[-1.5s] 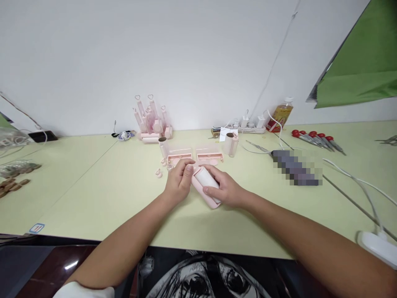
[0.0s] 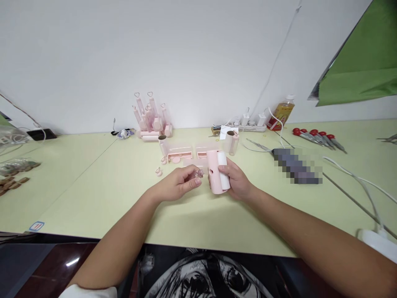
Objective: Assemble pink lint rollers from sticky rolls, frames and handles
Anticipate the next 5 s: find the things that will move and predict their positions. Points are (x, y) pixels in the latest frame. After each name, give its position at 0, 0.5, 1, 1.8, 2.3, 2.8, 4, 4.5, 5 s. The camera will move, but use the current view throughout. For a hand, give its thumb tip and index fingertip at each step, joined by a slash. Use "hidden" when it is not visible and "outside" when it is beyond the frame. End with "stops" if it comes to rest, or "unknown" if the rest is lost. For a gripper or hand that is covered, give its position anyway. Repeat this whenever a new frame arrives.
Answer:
pink lint roller head with white sticky roll: (218, 172) (216, 174) (214, 174) (210, 162) (245, 171) (252, 170) (260, 169) (252, 164) (258, 174)
translucent pink handle: (194, 174) (198, 178) (197, 178) (199, 173) (214, 172) (220, 170) (224, 175) (223, 169) (223, 174)
small pink handle end cap: (159, 171) (159, 171) (159, 171) (159, 171) (174, 171) (191, 170) (205, 179) (206, 175) (205, 175)
left hand: (201, 180)/(199, 183) (203, 181)/(204, 184) (203, 180)/(199, 187) (202, 173)/(196, 176) (176, 163)/(167, 161) (190, 165)/(187, 167) (207, 177)/(201, 188) (205, 178)/(202, 183) (206, 171)/(201, 181)
right hand: (217, 166)/(214, 161) (215, 170)/(211, 162) (210, 172)/(210, 162) (210, 175)/(200, 172) (213, 168)/(205, 168) (217, 165)/(210, 166) (213, 175)/(207, 175) (214, 165)/(208, 169) (210, 174)/(206, 173)

